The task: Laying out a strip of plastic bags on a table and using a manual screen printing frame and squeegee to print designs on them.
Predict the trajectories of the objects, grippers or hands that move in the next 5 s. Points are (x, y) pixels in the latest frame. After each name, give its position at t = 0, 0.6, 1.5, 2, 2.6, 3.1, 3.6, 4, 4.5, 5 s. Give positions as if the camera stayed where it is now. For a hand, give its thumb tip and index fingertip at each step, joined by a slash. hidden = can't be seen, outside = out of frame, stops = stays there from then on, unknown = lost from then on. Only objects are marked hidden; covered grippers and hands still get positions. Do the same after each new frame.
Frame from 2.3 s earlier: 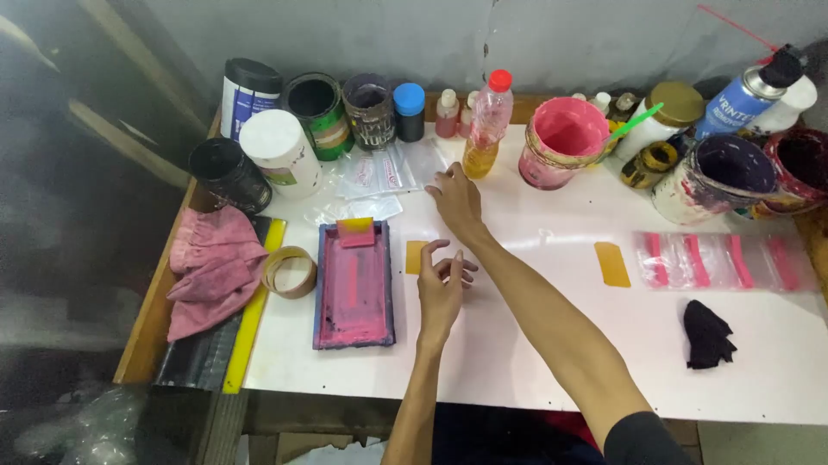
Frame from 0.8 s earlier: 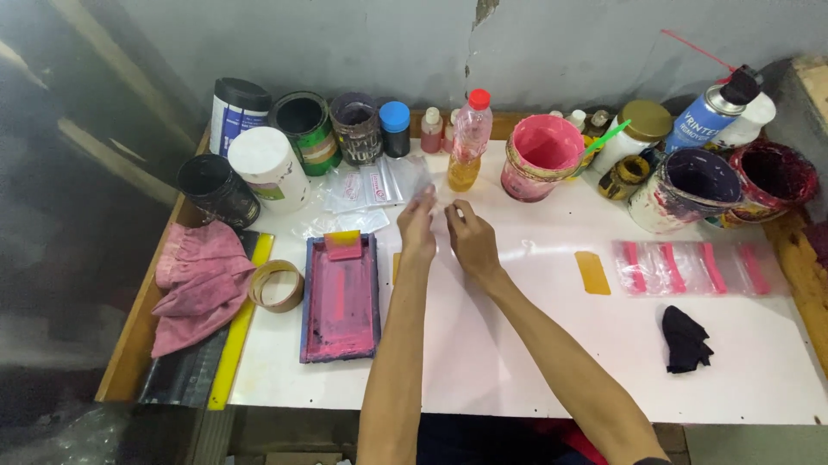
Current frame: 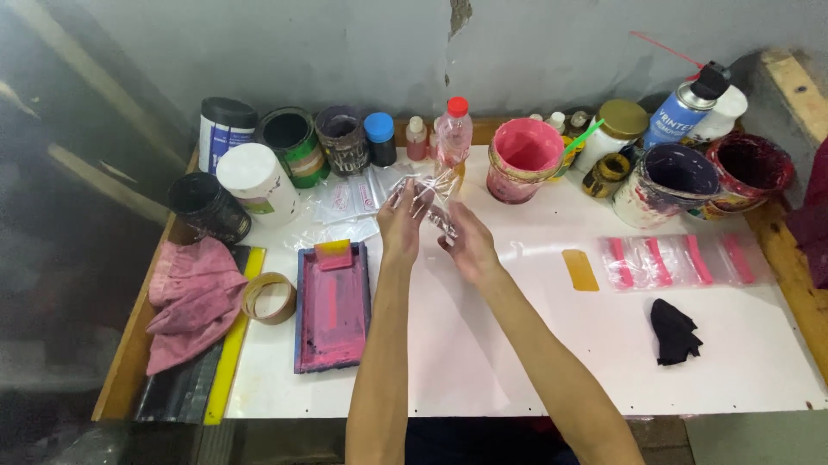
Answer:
clear plastic bag strip: (428, 203) (466, 233) (502, 286) (498, 287) (495, 278) stops
left hand: (409, 180)/(407, 179) (396, 192)/(390, 190) (429, 274)/(410, 258) (422, 280)/(401, 269) (420, 275)/(409, 258) (417, 271)/(403, 254) (415, 273)/(399, 254) (397, 276)/(390, 258) (434, 298)/(430, 273) (412, 269)/(421, 247)
right hand: (453, 205)/(457, 198) (541, 253)/(561, 240) (588, 290)/(586, 276) (574, 287)/(575, 270) (566, 277)/(567, 261) (561, 279)/(566, 260) (566, 278)/(567, 261) (581, 276)/(577, 265) (563, 281)/(558, 267) (558, 262)/(555, 240)

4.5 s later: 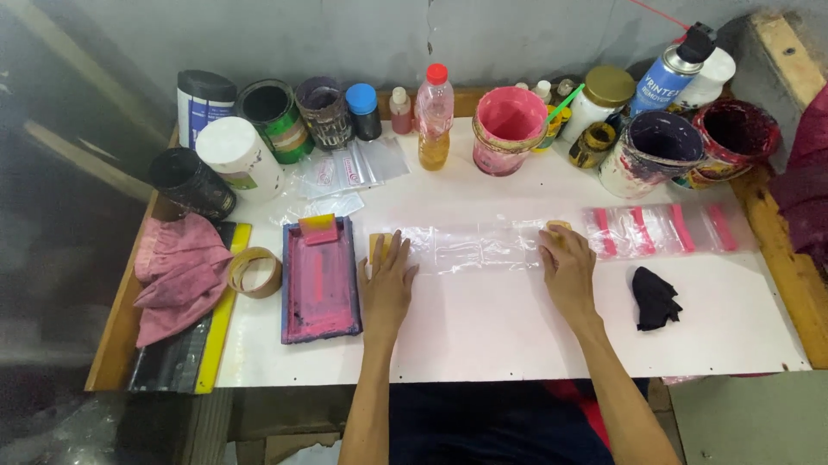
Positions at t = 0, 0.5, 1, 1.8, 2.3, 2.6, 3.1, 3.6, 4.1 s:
left hand: (414, 267)/(410, 243) (394, 241)/(402, 218) (397, 233)/(402, 233) (394, 228)/(394, 216) (405, 284)/(415, 243) (403, 277)/(415, 242) (397, 273)/(409, 247) (403, 269)/(415, 243) (399, 265)/(412, 243)
right hand: (543, 248)/(538, 234) (539, 231)/(536, 209) (540, 228)/(535, 223) (551, 225)/(546, 210) (556, 236)/(551, 230) (549, 235)/(544, 226) stops

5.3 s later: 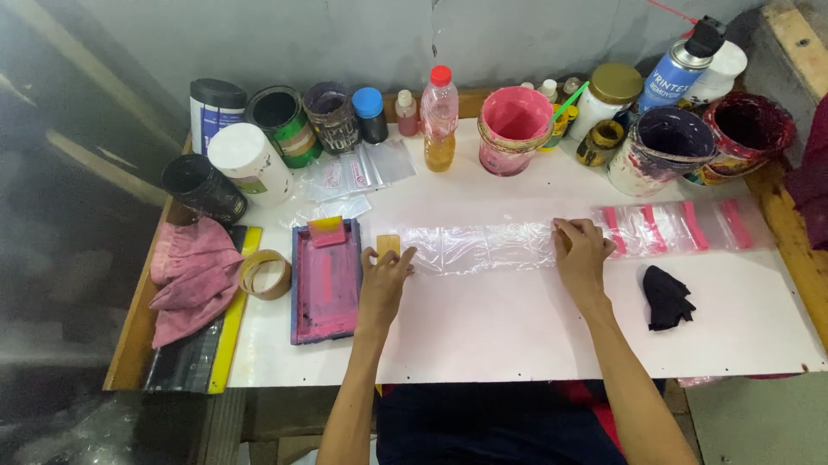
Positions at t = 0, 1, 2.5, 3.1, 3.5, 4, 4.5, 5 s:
left hand: (408, 272)/(413, 252) (400, 271)/(414, 252) (400, 276)/(415, 255) (401, 237)/(406, 211) (399, 235)/(407, 213) (389, 241)/(400, 212) (417, 260)/(417, 236) (423, 259)/(401, 231)
right hand: (556, 234)/(553, 222) (556, 235)/(553, 223) (558, 234)/(553, 222) (553, 226)/(551, 221) (552, 227)/(550, 223) (565, 223)/(561, 215) (549, 250)/(546, 234) (549, 251)/(546, 231)

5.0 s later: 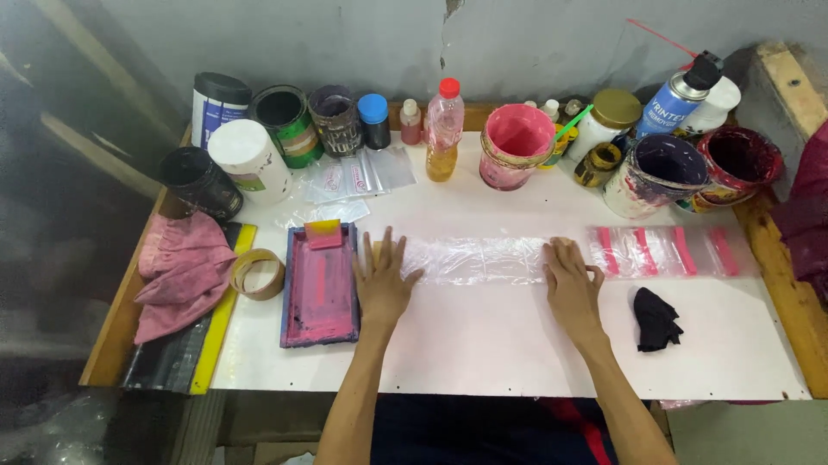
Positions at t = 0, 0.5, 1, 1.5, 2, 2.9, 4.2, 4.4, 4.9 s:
pink-inked screen printing frame: (321, 285) (321, 285) (321, 285) (321, 285) (321, 285) (321, 285) (320, 282) (319, 283) (357, 270)
small yellow squeegee: (323, 234) (323, 234) (323, 234) (323, 234) (323, 234) (323, 234) (323, 234) (323, 234) (360, 219)
left hand: (421, 268)/(400, 239) (416, 259)/(391, 236) (431, 261)/(409, 233) (434, 282)/(430, 249) (456, 289)/(431, 261) (427, 257)/(410, 238) (298, 284)/(281, 290) (293, 285)/(286, 288) (314, 283)/(310, 273)
right hand: (545, 268)/(543, 247) (556, 264)/(554, 240) (570, 262)/(573, 236) (550, 284)/(552, 254) (505, 297)/(518, 269) (524, 260)/(537, 240) (338, 295)/(357, 301) (342, 294)/(357, 300) (381, 290)/(395, 291)

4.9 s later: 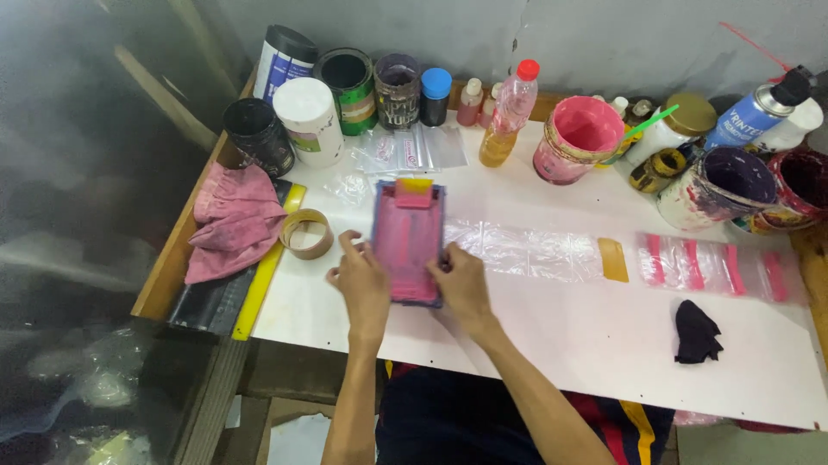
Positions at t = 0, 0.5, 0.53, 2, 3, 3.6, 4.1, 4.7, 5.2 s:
pink-inked screen printing frame: (408, 243) (471, 246) (472, 246) (490, 237) (467, 244) stops
small yellow squeegee: (414, 192) (481, 199) (481, 199) (501, 189) (479, 199) stops
left hand: (367, 249)/(363, 239) (437, 263)/(424, 232) (437, 263)/(424, 232) (447, 248)/(433, 224) (440, 259)/(433, 249) (439, 260)/(432, 250) (439, 259)/(432, 250) (439, 241)/(444, 222) (440, 244)/(439, 229)
right hand: (426, 266)/(439, 269) (496, 264)/(503, 274) (496, 263)/(503, 274) (518, 261)/(522, 256) (494, 262)/(499, 258) (492, 264)/(499, 259) (492, 264)/(498, 259) (495, 204)/(490, 189) (483, 194)/(478, 182)

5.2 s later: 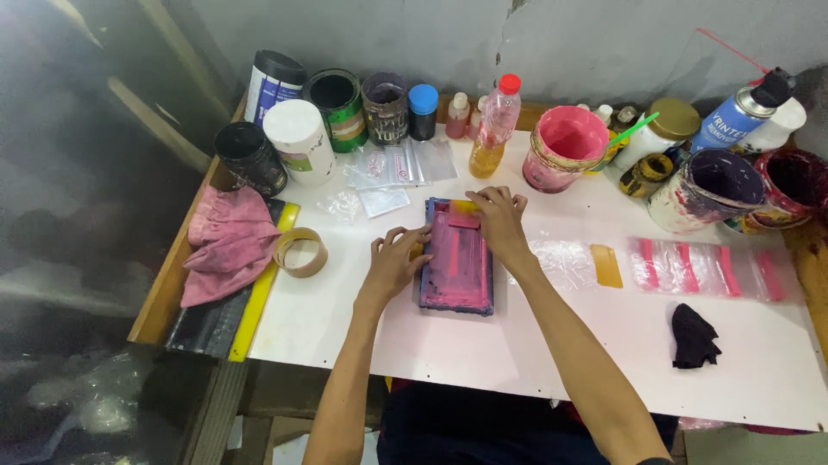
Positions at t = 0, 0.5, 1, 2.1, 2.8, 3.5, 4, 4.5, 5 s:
small yellow squeegee: (464, 213) (457, 222) (458, 221) (453, 247) (449, 287) (453, 212) (449, 249) (443, 286) (467, 210)
right hand: (472, 207)/(468, 196) (466, 222)/(460, 220) (466, 221)/(457, 219) (460, 251)/(451, 245) (466, 289)/(454, 290) (461, 214)/(455, 213) (460, 249)/(453, 250) (463, 288)/(452, 290) (476, 214)/(468, 211)

